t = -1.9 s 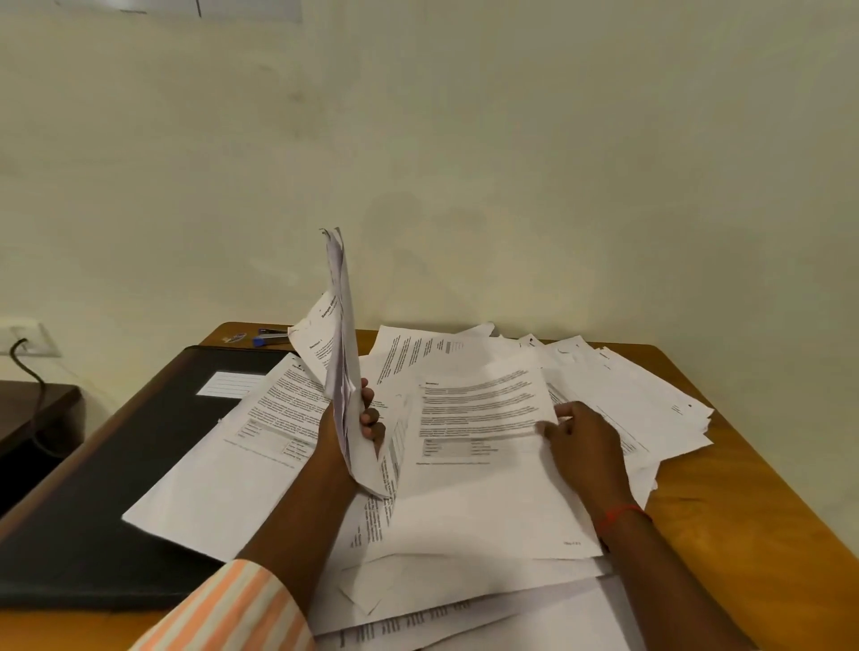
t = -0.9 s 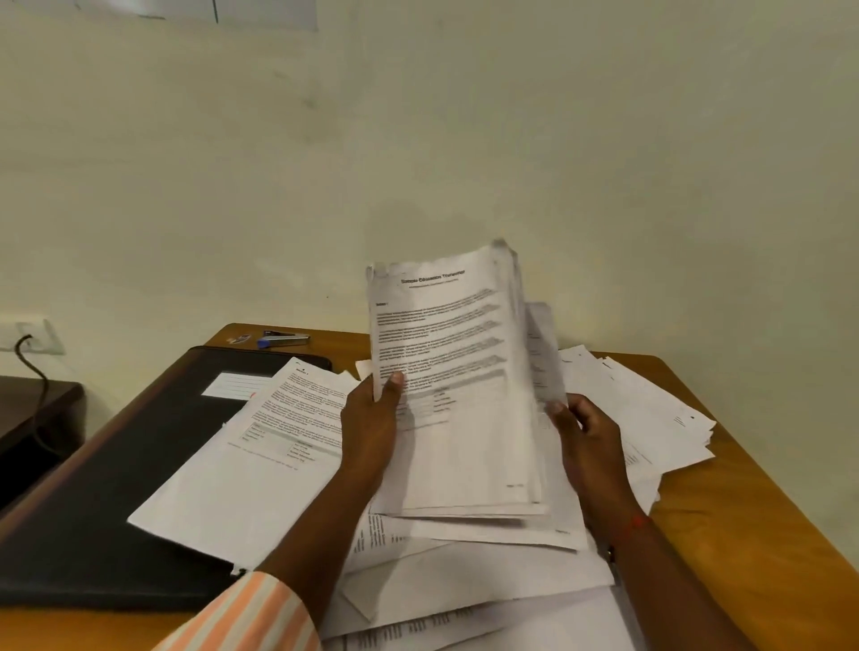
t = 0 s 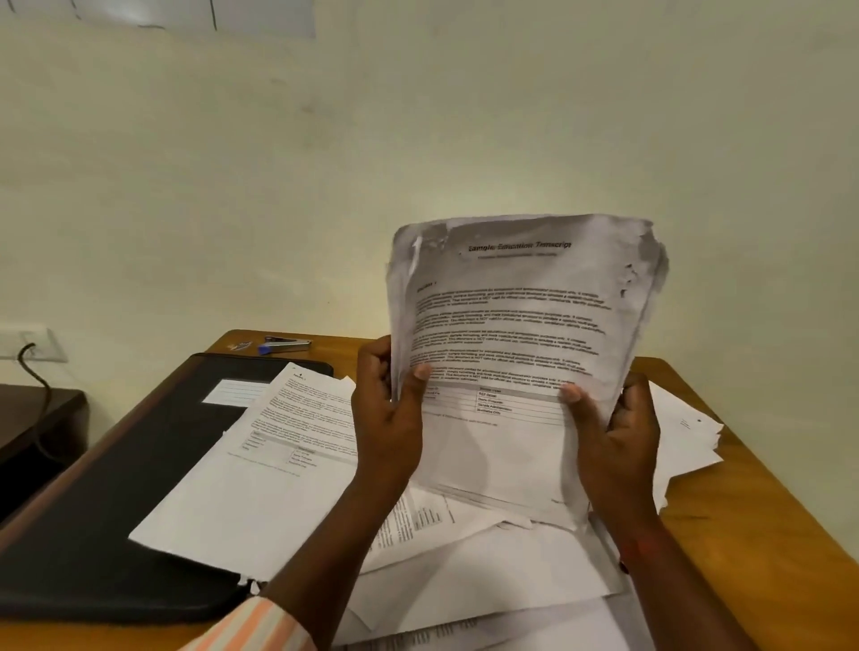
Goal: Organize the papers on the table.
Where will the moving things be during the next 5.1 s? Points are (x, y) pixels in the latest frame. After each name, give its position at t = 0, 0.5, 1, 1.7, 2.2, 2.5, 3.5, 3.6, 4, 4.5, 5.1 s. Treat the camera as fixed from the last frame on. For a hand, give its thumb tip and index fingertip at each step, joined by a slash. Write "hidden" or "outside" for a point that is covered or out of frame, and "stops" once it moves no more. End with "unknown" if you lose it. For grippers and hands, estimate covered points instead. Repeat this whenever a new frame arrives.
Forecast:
stack of printed transcript pages: (510, 365) (491, 376) (496, 374) (502, 362) (490, 367) (488, 360) (467, 360) (471, 352) (505, 441) (501, 477) (476, 528)
left hand: (422, 354)/(404, 344) (424, 351)/(411, 337) (427, 371)/(412, 356) (430, 385)/(416, 385) (405, 384)/(406, 395) (392, 369)/(386, 382) (409, 388)/(402, 379) (409, 380)/(405, 371) (444, 412)/(447, 405) (451, 424)/(458, 437) (421, 397)/(430, 392)
right hand: (569, 387)/(595, 375) (551, 389)/(573, 369) (538, 411)/(550, 387) (535, 419)/(539, 403) (563, 404)/(554, 394) (550, 399)/(548, 381) (516, 421)/(525, 393) (520, 416)/(530, 390) (597, 386)/(590, 371) (616, 398)/(613, 391) (553, 415)/(536, 407)

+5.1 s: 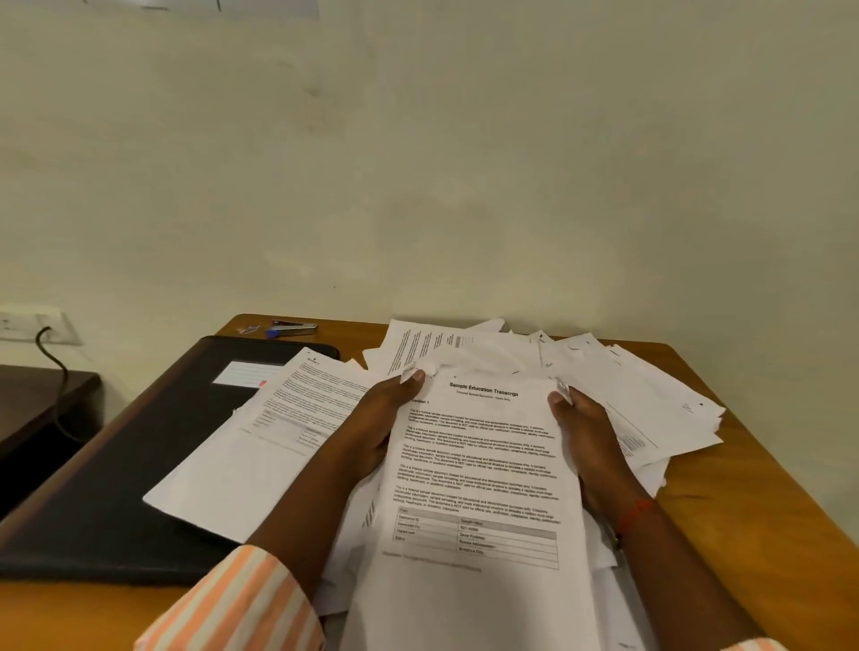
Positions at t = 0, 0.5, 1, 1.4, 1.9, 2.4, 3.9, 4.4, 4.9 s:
stack of printed transcript pages: (478, 503) (477, 508) (480, 471) (493, 446) (487, 366) (452, 338) (492, 347) (490, 350) (502, 349)
left hand: (424, 377)/(434, 373) (421, 386)/(422, 376) (407, 359)/(402, 354) (431, 376)/(435, 378) (419, 369)/(422, 369) (396, 362)/(393, 358) (427, 366)/(417, 352) (421, 362)/(411, 361) (429, 355)/(423, 346)
right hand: (554, 396)/(538, 389) (550, 392)/(533, 400) (532, 390)/(524, 392) (566, 382)/(551, 376) (555, 388)/(544, 382) (529, 400)/(522, 406) (537, 392)/(550, 369) (549, 386)/(553, 373) (555, 379)/(563, 357)

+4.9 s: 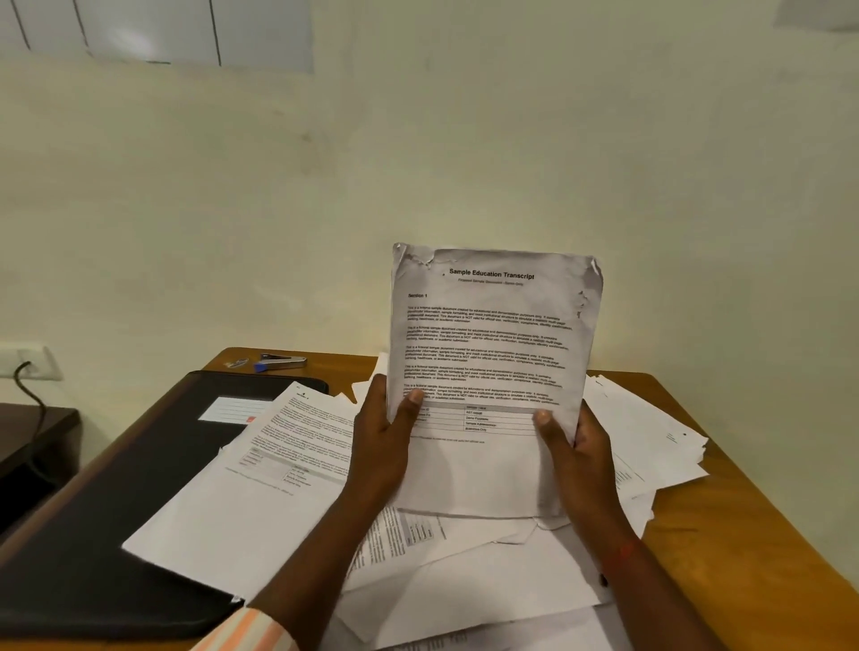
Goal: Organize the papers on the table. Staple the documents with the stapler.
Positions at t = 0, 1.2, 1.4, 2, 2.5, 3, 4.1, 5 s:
stack of printed transcript pages: (489, 384) (331, 500) (330, 514) (325, 520) (331, 514) (338, 511) (337, 520) (343, 522)
small blue stapler: (281, 362) (281, 362) (281, 362) (275, 363) (282, 366) (278, 390) (276, 408) (276, 410)
left hand: (417, 391)/(412, 382) (255, 403)/(258, 402) (258, 412)/(259, 417) (263, 421)/(262, 431) (255, 414)/(258, 419) (256, 414)/(261, 415) (264, 416)/(255, 416) (264, 413)/(260, 416)
right hand: (541, 414)/(548, 391) (384, 417)/(397, 414) (353, 381)/(361, 368) (280, 368)/(287, 358) (290, 367)/(290, 363) (287, 395)/(287, 385) (275, 422)/(266, 404) (279, 420)/(283, 409)

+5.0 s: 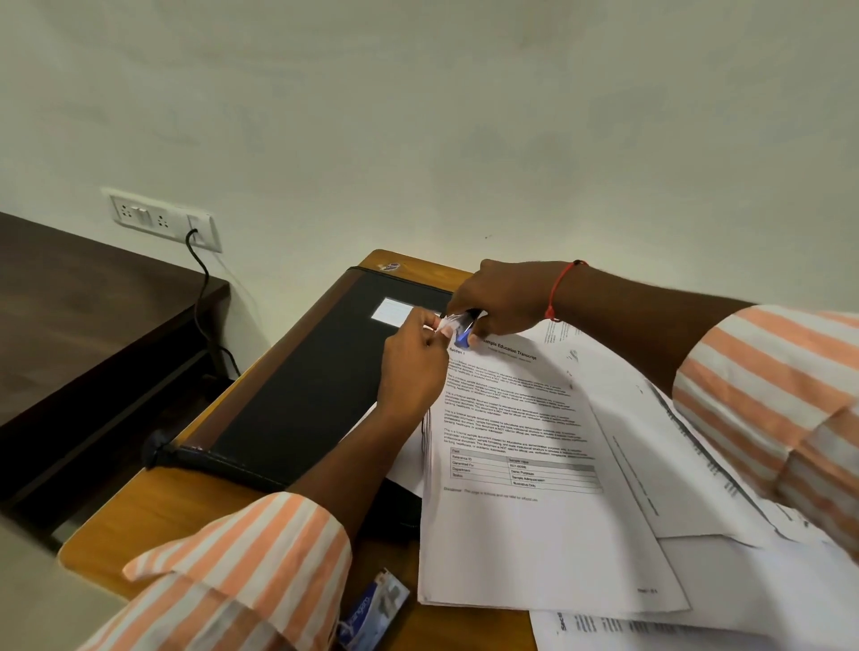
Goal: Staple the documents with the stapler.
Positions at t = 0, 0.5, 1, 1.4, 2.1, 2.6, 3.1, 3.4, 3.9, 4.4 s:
stack of printed transcript pages: (523, 459) (523, 462) (521, 460) (514, 454) (504, 452) (501, 442) (529, 427) (635, 395) (640, 400) (643, 405)
small blue stapler: (464, 326) (464, 329) (485, 317) (473, 289) (437, 273) stops
printed sheet of paper: (408, 464) (408, 464) (408, 464) (408, 464) (408, 464) (408, 464) (408, 464) (505, 451) (543, 459) (559, 471)
left hand: (448, 326)/(443, 328) (448, 329)/(443, 334) (444, 328)/(438, 334) (432, 328)/(428, 320) (435, 332)/(424, 321) (432, 319)/(421, 305) (421, 324)/(436, 338) (536, 444)/(529, 412) (566, 431)/(517, 369) (591, 469)/(567, 418)
right hand: (461, 336)/(462, 326) (461, 333)/(467, 325) (488, 331)/(481, 310) (477, 297)/(474, 284) (453, 277)/(452, 273) (502, 278)/(499, 285) (597, 405)/(582, 385) (704, 424)/(695, 404) (710, 433)/(703, 412) (718, 430)/(712, 407)

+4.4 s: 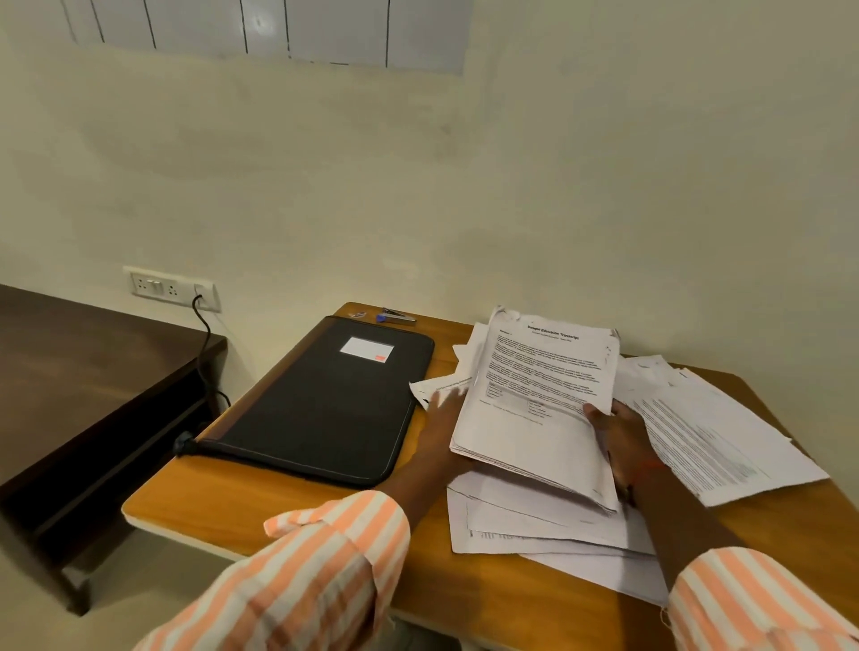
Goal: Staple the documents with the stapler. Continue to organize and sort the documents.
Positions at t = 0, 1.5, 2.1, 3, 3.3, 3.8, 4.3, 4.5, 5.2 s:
stack of printed transcript pages: (542, 400) (357, 391) (332, 388) stops
printed sheet of paper: (470, 443) (540, 446) (541, 444) (541, 456) (538, 452) (525, 431) (521, 420) (505, 413) (505, 413)
printed sheet of paper: (718, 443) (718, 443) (718, 443) (719, 441) (711, 443) (691, 447) (671, 451) (664, 446) (638, 436)
left hand: (495, 442)/(482, 410) (304, 371)/(300, 364) (422, 379)/(424, 370) (514, 411)/(494, 389) (510, 410)/(493, 393) (482, 402)/(466, 370) (559, 430)/(548, 403) (552, 438)/(539, 407) (540, 401)/(534, 424)
right hand: (583, 409)/(582, 394) (409, 399)/(406, 396) (478, 397)/(487, 389) (609, 435)/(634, 440) (617, 445)/(627, 437) (610, 430)/(645, 437) (610, 441)/(666, 451) (617, 440)/(669, 438) (585, 438)/(605, 442)

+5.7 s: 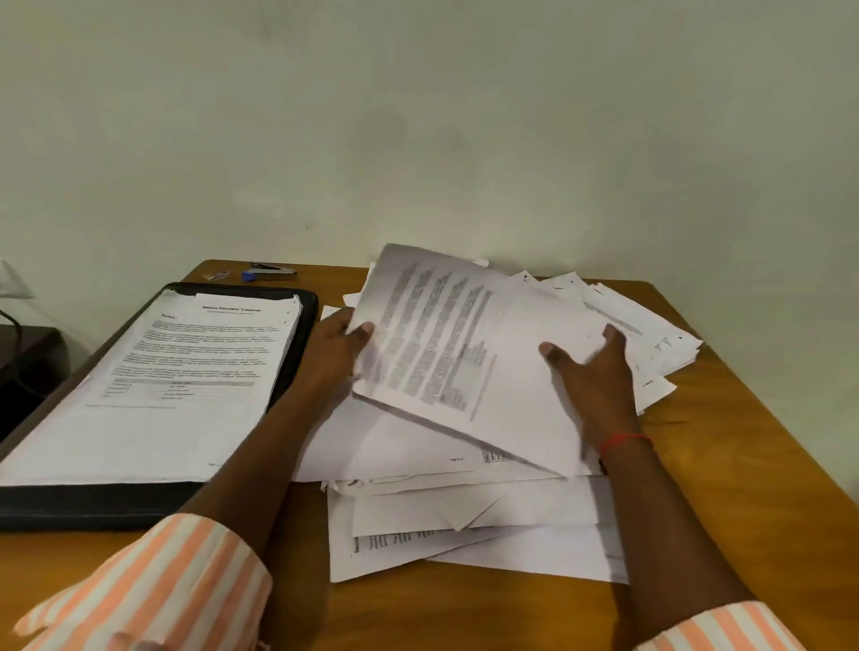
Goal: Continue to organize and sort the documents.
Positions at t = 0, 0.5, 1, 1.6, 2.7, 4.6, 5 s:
printed sheet of paper: (483, 356) (397, 405) (392, 386) (398, 388) (398, 388) hidden hidden
printed sheet of paper: hidden (589, 357) (581, 354) (630, 243) (451, 366) (454, 472) (454, 472)
printed sheet of paper: hidden hidden hidden hidden (613, 326) (563, 309) (520, 337)
left hand: (367, 326)/(376, 318) (460, 411)/(445, 372) (432, 403)/(447, 408) (454, 415)/(455, 405) (402, 350)/(396, 329) (381, 332)/(372, 329) (339, 321)/(343, 320)
right hand: (542, 342)/(595, 329) (523, 352)/(542, 378) (589, 361)/(640, 343) (744, 294)/(728, 280) (512, 329)/(567, 312) (619, 344)/(661, 332) (561, 354)/(589, 326)

